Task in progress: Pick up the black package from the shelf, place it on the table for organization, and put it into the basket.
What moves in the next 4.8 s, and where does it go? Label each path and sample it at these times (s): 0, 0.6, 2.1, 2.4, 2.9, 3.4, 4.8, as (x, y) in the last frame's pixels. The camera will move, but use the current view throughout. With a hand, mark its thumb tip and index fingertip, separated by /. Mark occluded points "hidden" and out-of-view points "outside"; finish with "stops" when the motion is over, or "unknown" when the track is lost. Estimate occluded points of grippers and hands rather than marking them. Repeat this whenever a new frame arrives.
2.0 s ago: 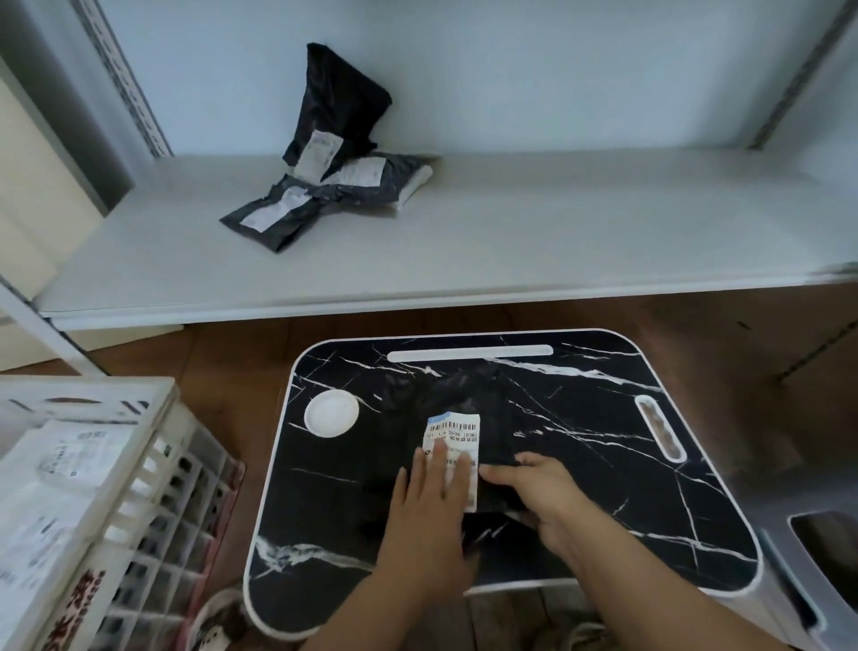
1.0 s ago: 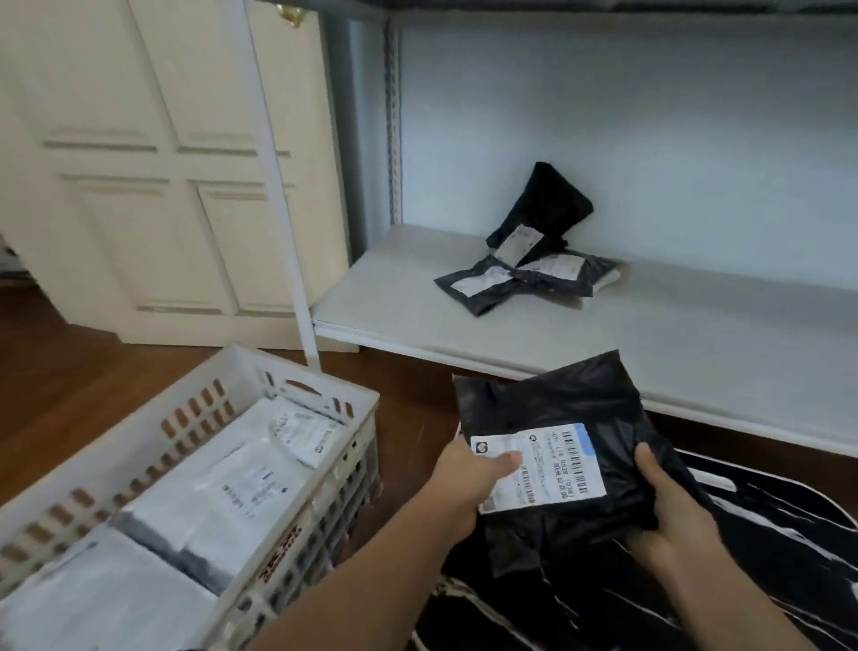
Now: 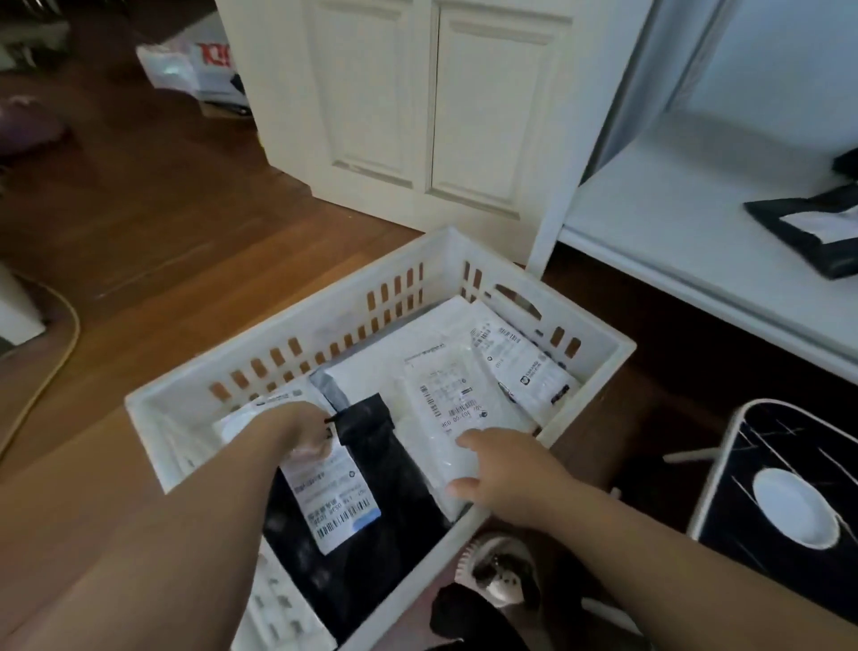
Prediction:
black package with blue-marked label: (354, 510) (361, 533) hidden hidden hidden hidden hidden
dark gray wrinkled package: (853, 201) (853, 201) outside outside outside outside outside
left hand: (310, 444)/(307, 437) (399, 478)/(373, 457) outside outside outside outside outside
right hand: (447, 475)/(455, 428) (472, 453)/(481, 420) outside outside outside outside outside

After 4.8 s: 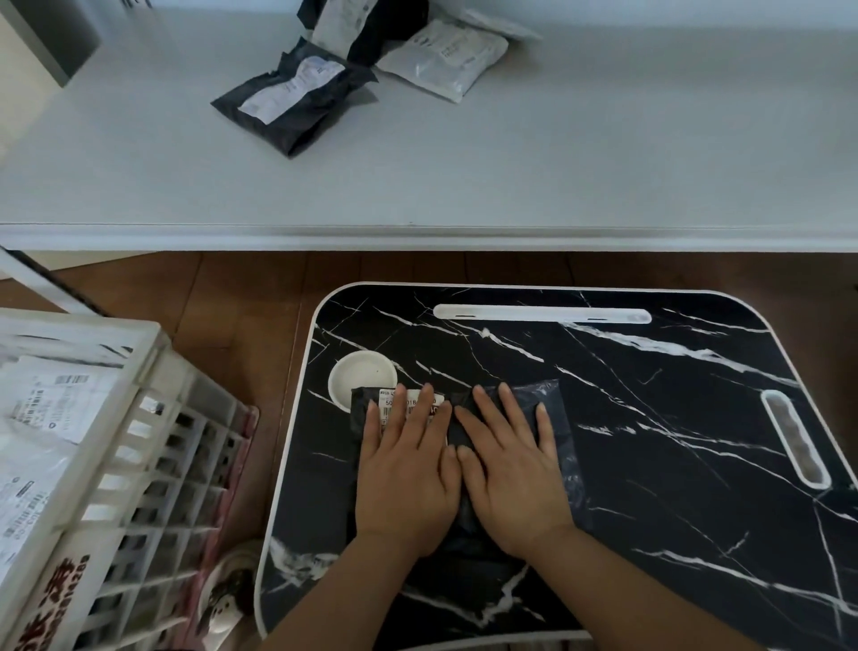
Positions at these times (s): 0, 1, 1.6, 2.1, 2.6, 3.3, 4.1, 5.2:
dark gray wrinkled package: (465, 463) (468, 465) (462, 447) (452, 436) (233, 343) (157, 396) (128, 410) (71, 395)
left hand: (449, 444)/(442, 408) (451, 442)/(437, 398) (359, 438)/(330, 416) (365, 464)/(360, 437) (37, 406)/(56, 377) (14, 439)/outside (80, 405)/(76, 382) (340, 148)/(316, 140)
right hand: (461, 441)/(459, 406) (455, 443)/(444, 399) (544, 453)/(574, 437) (430, 501)/(438, 456) (75, 387)/(90, 348) (9, 485)/(46, 415) (74, 461)/(77, 394) (456, 207)/(482, 223)

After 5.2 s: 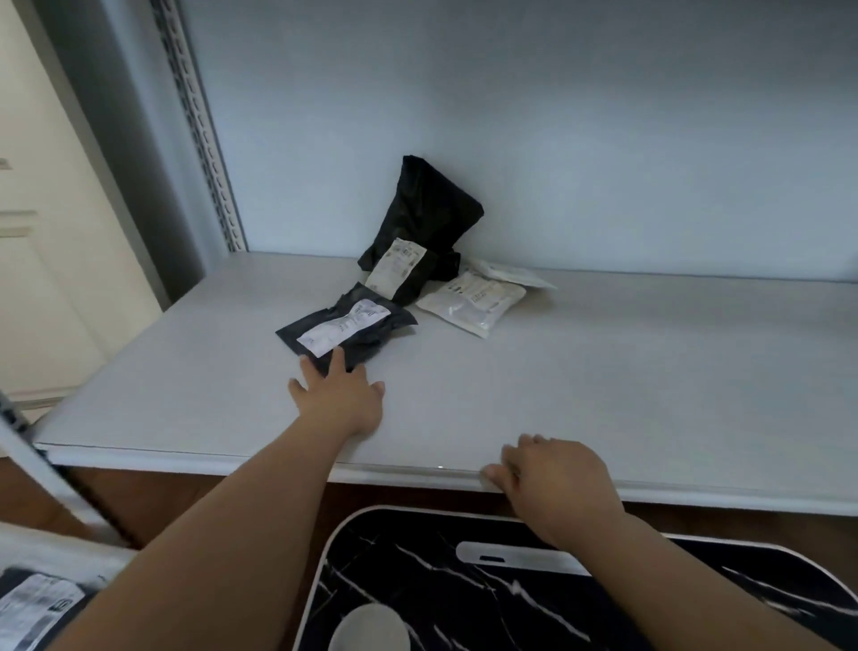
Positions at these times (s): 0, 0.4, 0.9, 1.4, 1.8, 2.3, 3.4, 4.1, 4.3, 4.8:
flat black package with long label: (345, 329) (402, 413) outside outside outside outside outside outside stops
left hand: (377, 381)/(356, 367) (435, 497)/(426, 489) outside outside outside outside outside outside outside outside
right hand: (483, 456)/(509, 465) (488, 477)/(498, 482) outside outside outside outside outside outside/(575, 649) outside outside

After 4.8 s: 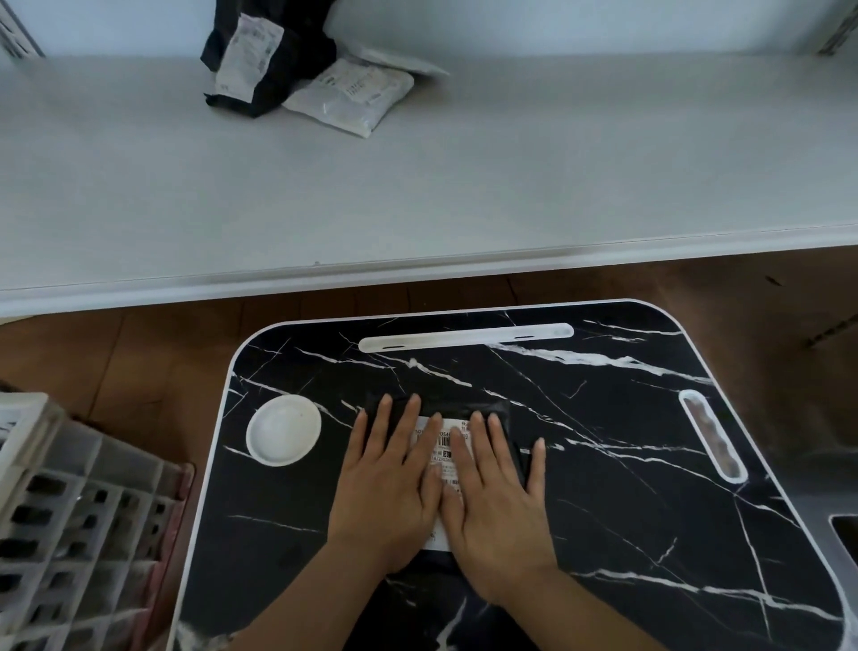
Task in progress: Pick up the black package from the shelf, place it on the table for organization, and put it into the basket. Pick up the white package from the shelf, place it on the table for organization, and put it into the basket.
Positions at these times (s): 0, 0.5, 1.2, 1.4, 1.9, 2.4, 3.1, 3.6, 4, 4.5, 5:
flat black package with long label: (442, 483) (443, 486) (441, 530) (385, 521) outside outside outside stops
puffy white package: (350, 95) (350, 95) (350, 95) (350, 95) (350, 95) (350, 95) (350, 95) (350, 95) (350, 95) (366, 112) (455, 324)
left hand: (435, 465)/(431, 418) (419, 483)/(404, 436) (424, 523)/(377, 504) (367, 521)/(347, 465) outside outside outside (340, 223)/(337, 196) (382, 150)/(381, 118) (385, 148)/(373, 143) (415, 401)/(416, 418)
right hand: (445, 480)/(458, 436) (457, 501)/(499, 456) (449, 547)/(502, 509) (401, 540)/(437, 508) outside outside (106, 439)/(122, 364) (390, 232)/(404, 203) (411, 164)/(427, 179) (412, 166)/(431, 193) (523, 290)/(545, 304)

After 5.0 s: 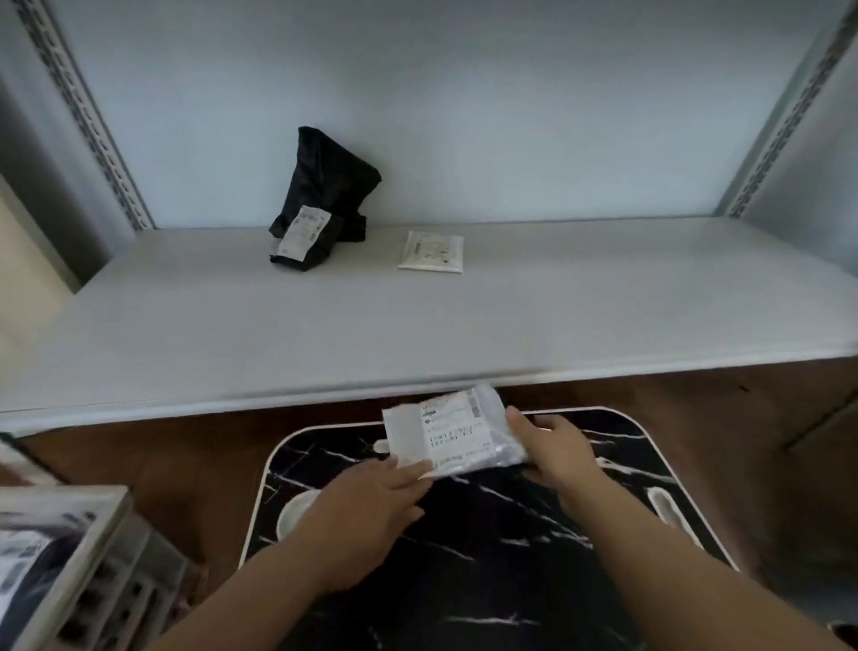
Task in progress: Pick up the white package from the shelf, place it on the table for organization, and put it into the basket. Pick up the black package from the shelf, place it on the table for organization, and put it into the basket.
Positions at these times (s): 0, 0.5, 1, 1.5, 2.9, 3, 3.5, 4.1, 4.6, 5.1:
puffy white package: (453, 432) (422, 598) (428, 591) (426, 597) (425, 602) (424, 606) (387, 584) (182, 553) outside outside
left hand: (422, 492)/(422, 511) (379, 615)/(386, 592) (418, 588)/(403, 540) (418, 593)/(401, 544) (382, 584)/(327, 541) (380, 597)/(328, 583) (360, 619)/(359, 572) (56, 631)/(70, 563) outside outside
right hand: (502, 406)/(523, 415) (476, 552)/(485, 528) (430, 581)/(443, 531) (428, 583)/(438, 535) (463, 590)/(507, 552) (452, 581)/(493, 579) (400, 586)/(399, 568) (80, 559)/(118, 534) outside outside

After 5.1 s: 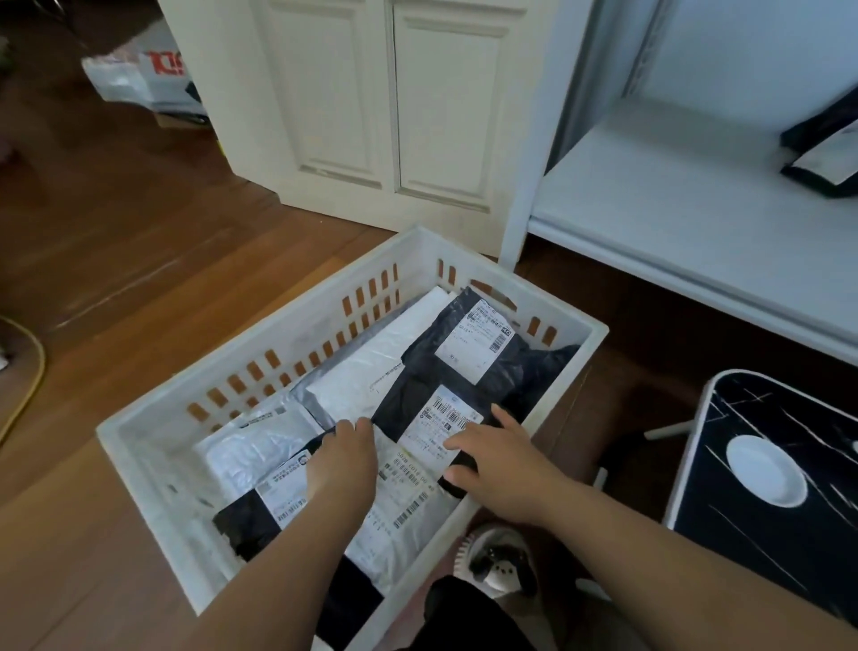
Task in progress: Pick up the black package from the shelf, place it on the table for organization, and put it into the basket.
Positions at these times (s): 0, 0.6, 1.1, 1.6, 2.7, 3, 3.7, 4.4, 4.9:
large crumpled black package: (828, 123) (828, 123) (828, 123) (828, 123) outside outside outside outside outside
small black package: (830, 162) (830, 162) (830, 162) (830, 162) outside outside outside outside outside
left hand: (356, 467)/(361, 435) (669, 348)/(649, 323) outside outside outside outside outside outside outside
right hand: (441, 458)/(439, 432) (788, 438)/(780, 415) outside outside outside outside outside outside outside

